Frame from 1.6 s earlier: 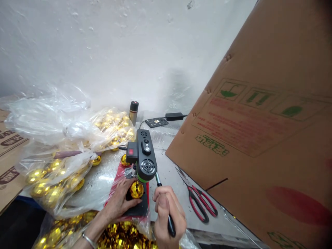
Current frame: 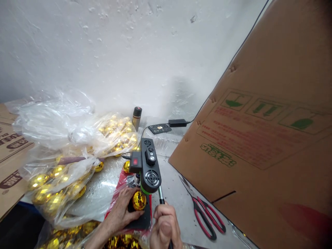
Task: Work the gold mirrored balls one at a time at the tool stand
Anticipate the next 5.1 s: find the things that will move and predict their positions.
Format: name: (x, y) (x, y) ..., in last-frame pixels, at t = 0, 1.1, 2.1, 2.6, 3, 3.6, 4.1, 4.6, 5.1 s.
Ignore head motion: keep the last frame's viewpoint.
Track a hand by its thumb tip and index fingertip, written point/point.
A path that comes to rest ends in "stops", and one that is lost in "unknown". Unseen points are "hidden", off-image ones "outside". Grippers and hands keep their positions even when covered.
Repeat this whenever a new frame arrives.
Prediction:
drill press lever with black grip: (167, 229) (159, 227) (171, 224) (171, 223) (172, 223) (174, 225) (173, 226) (168, 231) (164, 226)
gold mirrored ball: (127, 167) (127, 167) (127, 167) (120, 173) (114, 178) (133, 204) (138, 203) (138, 201) (137, 199)
left hand: (139, 211)/(140, 191) (139, 209)/(140, 191) (116, 244)/(121, 224) unknown
right hand: (167, 220)/(153, 229) (159, 224)/(148, 227) (167, 204)/(158, 224) (167, 204)/(158, 219) (167, 202)/(158, 218) (168, 201)/(159, 219) (168, 204)/(160, 222) (166, 218)/(155, 230) (167, 220)/(154, 229)

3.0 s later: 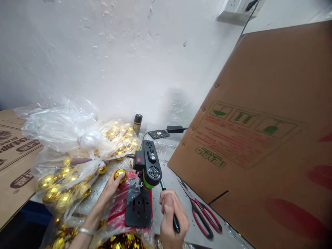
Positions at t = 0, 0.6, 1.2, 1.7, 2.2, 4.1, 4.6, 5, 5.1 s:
drill press lever with black grip: (172, 212) (174, 213) (173, 215) (169, 222) (165, 219) hidden hidden hidden hidden
gold mirrored ball: (120, 176) (137, 199) (141, 200) (141, 201) (140, 200) hidden hidden hidden hidden
gold mirrored ball: (102, 168) (102, 168) (102, 168) (102, 168) (102, 168) (102, 168) (104, 165) (117, 178) (119, 180)
left hand: (125, 173)/(125, 174) (139, 205)/(136, 191) (141, 206)/(142, 196) (141, 210)/(142, 197) (142, 210)/(142, 198) (140, 223)/(138, 212) (101, 170)/(105, 161) (119, 174)/(119, 172) (120, 175)/(120, 173)
right hand: (168, 196)/(160, 209) (168, 194)/(161, 209) (169, 197)/(162, 212) (167, 210)/(157, 222) (167, 212)/(156, 223) unknown

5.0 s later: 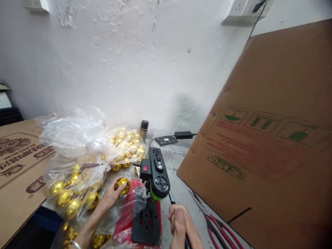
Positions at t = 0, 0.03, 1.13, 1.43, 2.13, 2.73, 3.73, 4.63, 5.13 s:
drill press lever with black grip: hidden hidden (185, 232) (185, 232) (185, 233) (185, 232) (177, 240) (171, 229) hidden
gold mirrored ball: (123, 186) (125, 189) (141, 206) (141, 205) (149, 215) (149, 210) (148, 211) (149, 211) (143, 228)
left hand: (125, 182)/(125, 179) (126, 183)/(126, 181) (142, 213)/(138, 197) (139, 214)/(137, 197) (146, 225)/(147, 204) (149, 223)/(147, 204) (149, 224)/(147, 204) (150, 228)/(148, 207) (144, 243)/(143, 218)

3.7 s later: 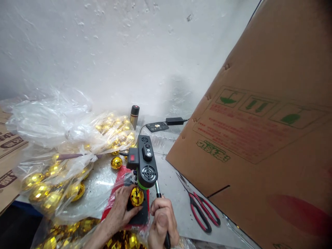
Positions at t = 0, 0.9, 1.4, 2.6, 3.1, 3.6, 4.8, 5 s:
drill press lever with black grip: (163, 223) (158, 211) hidden (169, 217) (168, 219) (168, 219) (163, 224) (163, 223)
gold mirrored ball: (136, 196) (138, 197) (132, 212) hidden hidden hidden hidden hidden
gold mirrored ball: (117, 163) (117, 163) (117, 163) (118, 184) (133, 200) (135, 197) stops
left hand: (138, 205)/(137, 188) (139, 208)/(138, 191) (133, 222)/(132, 200) (117, 176)/(120, 177) (134, 203)/(131, 187) (139, 202)/(137, 190) (137, 205)/(138, 192) (138, 206)/(138, 193)
right hand: (164, 213)/(150, 224) (156, 217)/(146, 225) unknown

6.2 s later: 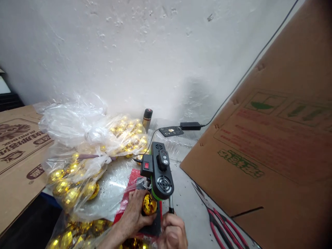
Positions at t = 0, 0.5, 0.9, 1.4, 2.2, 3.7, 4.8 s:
drill press lever with black grip: (173, 231) (191, 236) (187, 237) (186, 236) (186, 237) (181, 240) (174, 238)
gold mirrored ball: (149, 204) (140, 234) hidden hidden hidden hidden hidden
gold mirrored ball: (92, 190) (92, 190) (90, 192) (110, 193) (145, 202) (150, 206) (149, 206)
left hand: (151, 215)/(150, 197) (144, 247)/(142, 216) (95, 198)/(106, 189) (113, 193)/(113, 180) (145, 204)/(140, 188) (151, 212)/(150, 198) (152, 212)/(151, 195)
right hand: (175, 229)/(162, 238) (186, 212)/(172, 226) (183, 215)/(170, 226) (181, 215)/(170, 227) (181, 219)/(169, 230) (179, 228)/(166, 240) (177, 230)/(163, 238)

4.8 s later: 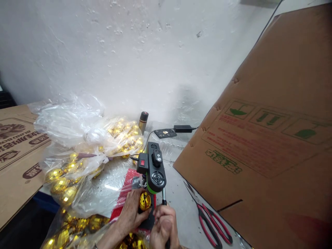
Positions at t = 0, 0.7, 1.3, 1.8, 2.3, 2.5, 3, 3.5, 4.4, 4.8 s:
drill press lever with black grip: (166, 225) (180, 215) (174, 221) (178, 221) (182, 215) (182, 217) (181, 218) (181, 220) (172, 224) (172, 224)
gold mirrored ball: (145, 201) (135, 234) hidden hidden hidden hidden hidden hidden hidden hidden
gold mirrored ball: hidden hidden (96, 168) (117, 178) (133, 191) (140, 196) (141, 204) (144, 200) stops
left hand: (147, 208)/(146, 192) (138, 238)/(140, 221) (92, 170)/(96, 166) (120, 176)/(117, 173) unknown
right hand: (169, 219)/(156, 227) (174, 196)/(165, 210) (171, 204)/(162, 214) (172, 201)/(164, 218) (176, 194)/(168, 212) (175, 197)/(167, 213) (175, 199)/(166, 213) (173, 201)/(165, 213) (171, 215)/(159, 224) (171, 216)/(159, 225)

